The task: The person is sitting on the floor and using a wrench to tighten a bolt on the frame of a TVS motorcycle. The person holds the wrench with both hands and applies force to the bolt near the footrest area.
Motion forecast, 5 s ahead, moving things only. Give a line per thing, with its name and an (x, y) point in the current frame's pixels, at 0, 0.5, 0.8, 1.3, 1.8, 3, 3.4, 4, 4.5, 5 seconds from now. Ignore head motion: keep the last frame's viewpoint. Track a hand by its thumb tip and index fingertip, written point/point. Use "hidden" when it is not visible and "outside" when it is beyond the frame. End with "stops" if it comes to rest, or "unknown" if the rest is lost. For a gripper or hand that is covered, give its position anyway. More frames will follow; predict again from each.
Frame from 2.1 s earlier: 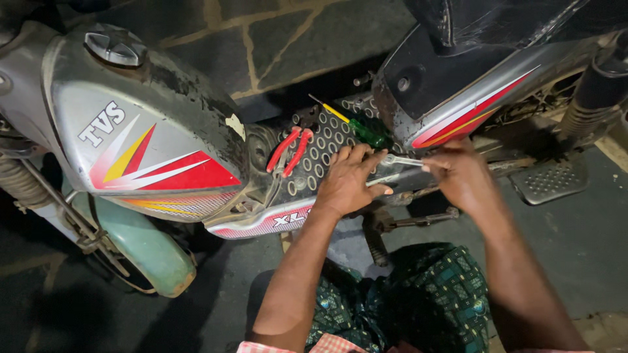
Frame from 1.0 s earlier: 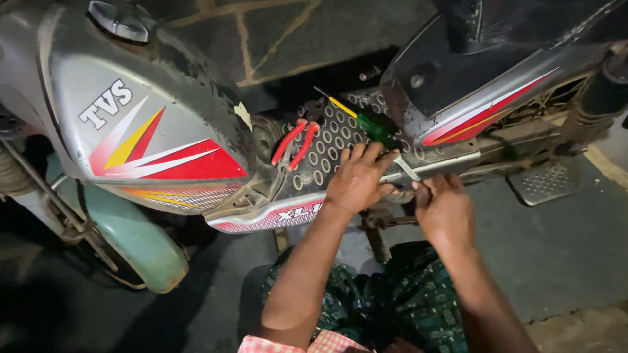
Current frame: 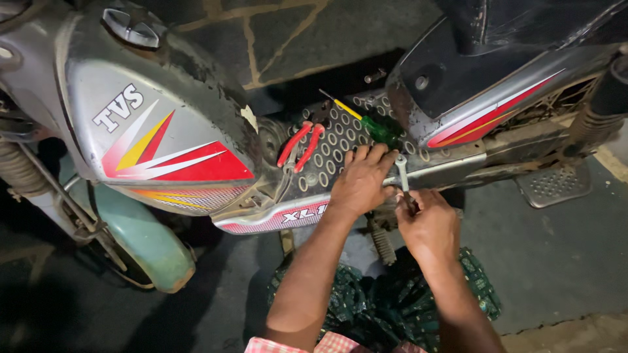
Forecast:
silver wrench: (404, 180) (398, 185) (416, 178) (427, 160) (425, 156) (421, 168) (417, 170) (404, 177) (412, 181) (426, 166)
right hand: (401, 199)/(410, 196) (396, 203)/(403, 197) (434, 196)/(436, 184) (456, 163)/(450, 154) (455, 162)/(449, 154) (436, 176)/(434, 167) (429, 185)/(430, 176) (403, 198)/(412, 193) (416, 201)/(421, 187) (457, 171)/(450, 160)

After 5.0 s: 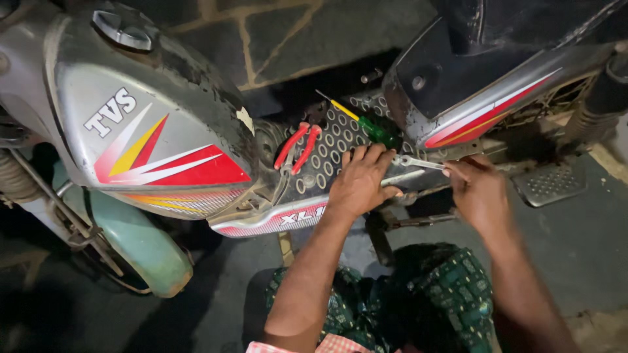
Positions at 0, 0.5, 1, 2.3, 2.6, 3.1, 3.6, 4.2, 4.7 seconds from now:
silver wrench: (423, 164) (419, 160) (418, 165) (422, 168) (422, 159) (420, 157) (421, 162) (414, 169) (403, 174)
right hand: (453, 169)/(447, 158) (443, 167)/(434, 155) (433, 174)/(432, 166) (443, 183)/(437, 171) (449, 168)/(442, 157) (439, 163)/(435, 153) (445, 172)/(435, 162) (426, 186)/(429, 179) (402, 195)/(409, 186)

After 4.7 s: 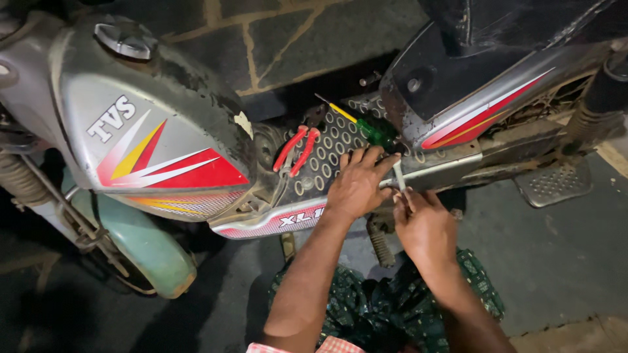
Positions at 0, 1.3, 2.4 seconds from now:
silver wrench: (400, 178) (420, 163) (397, 178)
right hand: (399, 200)/(406, 191) (436, 171)/(431, 158) (388, 197)/(398, 192)

